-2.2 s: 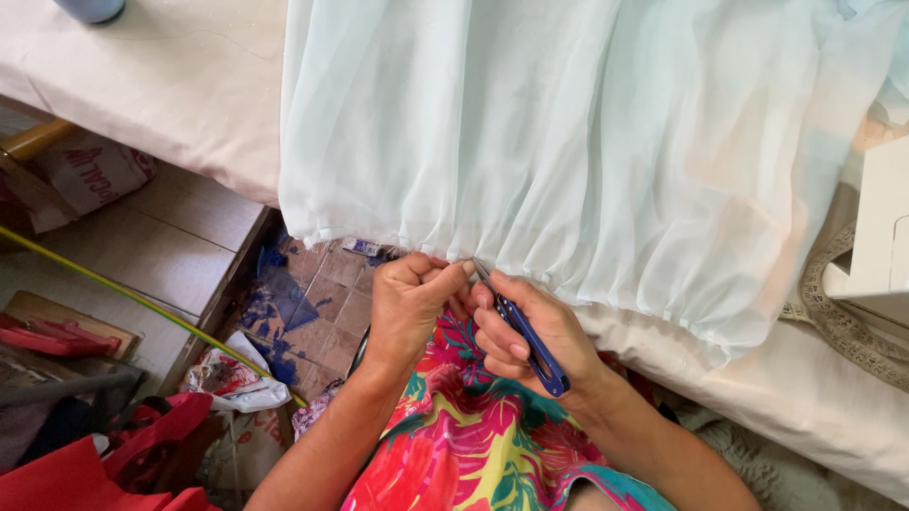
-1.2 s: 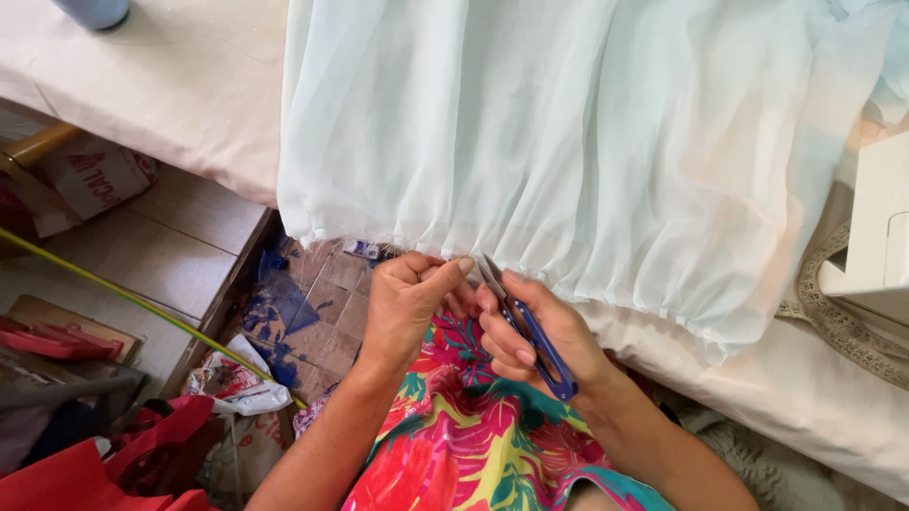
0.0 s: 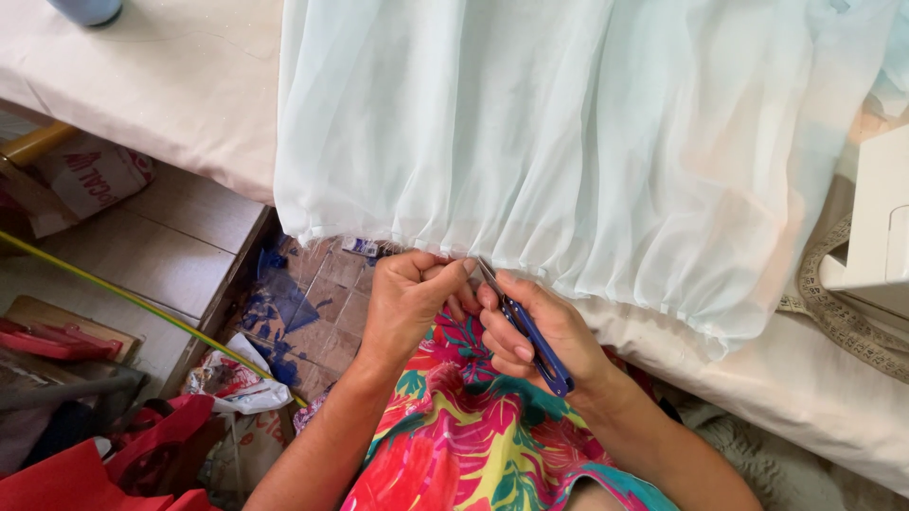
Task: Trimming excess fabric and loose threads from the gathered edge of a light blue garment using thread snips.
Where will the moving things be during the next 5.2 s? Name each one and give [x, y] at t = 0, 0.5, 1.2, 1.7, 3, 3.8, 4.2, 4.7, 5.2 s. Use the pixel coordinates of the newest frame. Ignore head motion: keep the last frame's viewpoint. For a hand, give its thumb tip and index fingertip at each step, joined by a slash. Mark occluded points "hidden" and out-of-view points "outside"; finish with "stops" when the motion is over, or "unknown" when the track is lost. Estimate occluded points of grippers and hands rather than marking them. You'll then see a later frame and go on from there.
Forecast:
blue thread snips: [525, 326] [532, 331] [543, 335] [569, 272] [592, 227] [584, 233] stops
light blue sheer garment: [565, 146] [565, 144] [572, 139] [562, 117] [571, 85] [578, 88] stops
left hand: [474, 266]/[472, 281] [474, 283]/[472, 289] [476, 231]/[478, 238] [487, 215]/[499, 221] [507, 179]/[506, 197] [510, 182]/[507, 196] stops
right hand: [502, 271]/[485, 301] [512, 275]/[492, 308] [520, 283]/[500, 317] [548, 217]/[530, 248] [552, 185]/[547, 223] [547, 189]/[542, 225] stops

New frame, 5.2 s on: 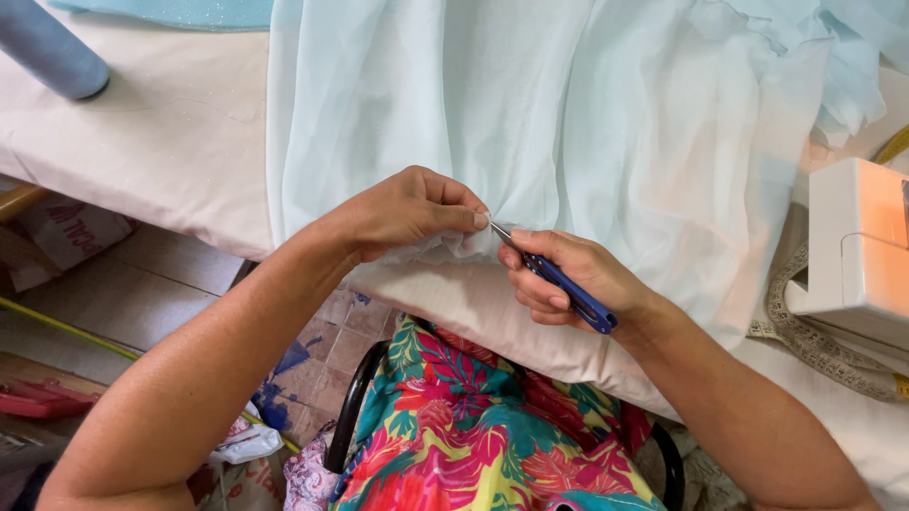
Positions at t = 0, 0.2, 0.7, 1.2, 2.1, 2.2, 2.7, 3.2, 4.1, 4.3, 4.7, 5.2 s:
blue thread snips: [552, 275] [553, 275] [551, 275] [550, 276] [545, 277] [545, 277] [538, 281] [533, 280] [565, 276] [554, 216] [552, 196] [542, 205]
left hand: [484, 227]/[486, 238] [486, 228]/[486, 241] [483, 228]/[485, 239] [482, 226]/[484, 237] [483, 227]/[486, 235] [484, 227]/[487, 235] [486, 224]/[489, 235] [485, 223]/[489, 232] [482, 222]/[489, 231] [476, 224]/[486, 227] [450, 223]/[462, 203] [476, 230]/[470, 225]
right hand: [518, 230]/[514, 263] [518, 231]/[513, 265] [517, 230]/[512, 263] [519, 229]/[511, 265] [514, 228]/[505, 261] [514, 228]/[504, 261] [511, 229]/[497, 261] [507, 230]/[494, 259] [542, 222]/[516, 252] [521, 229]/[519, 180] [500, 218]/[506, 183] [492, 223]/[502, 188]

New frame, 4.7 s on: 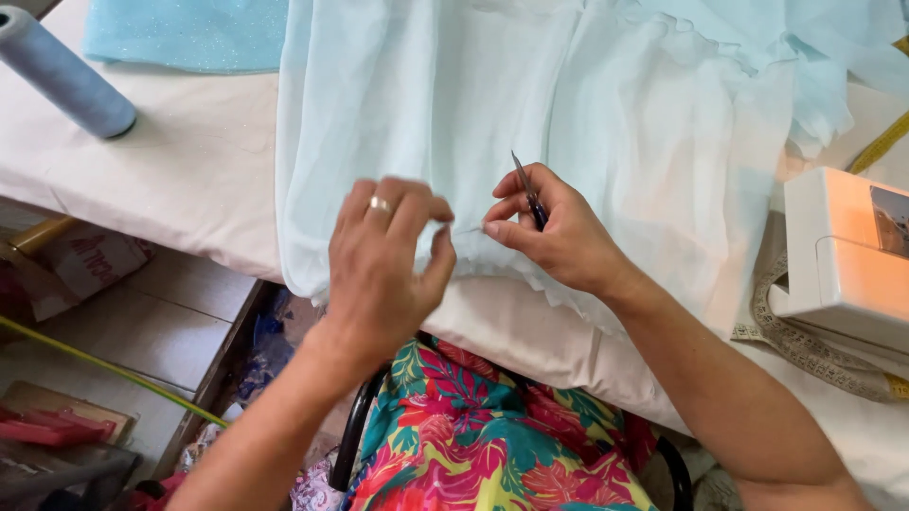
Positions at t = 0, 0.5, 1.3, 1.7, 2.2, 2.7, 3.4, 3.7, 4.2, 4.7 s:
blue thread snips: [537, 209] [527, 217] [523, 217] [519, 219] [516, 228] [519, 225] [531, 287] [540, 305] [531, 340] [524, 339]
light blue sheer garment: [535, 159] [532, 161] [531, 161] [531, 162] [531, 162] [531, 162] [526, 169] [528, 176] stops
left hand: [442, 236]/[452, 217] [467, 241]/[461, 237] [455, 239]/[460, 240] [450, 248]/[454, 238] [453, 238]/[454, 242] [451, 234]/[453, 237] [461, 254]/[476, 282] [470, 272]/[467, 298] [484, 275]/[485, 286] [480, 274]/[493, 281]
right hand: [490, 231]/[494, 199] [482, 235]/[490, 203] [478, 238]/[492, 203] [480, 236]/[495, 210] [475, 233]/[491, 216] [476, 227]/[495, 219] [489, 281]/[511, 275] [500, 308]/[503, 295] [528, 290]/[488, 322] [504, 286]/[488, 321]

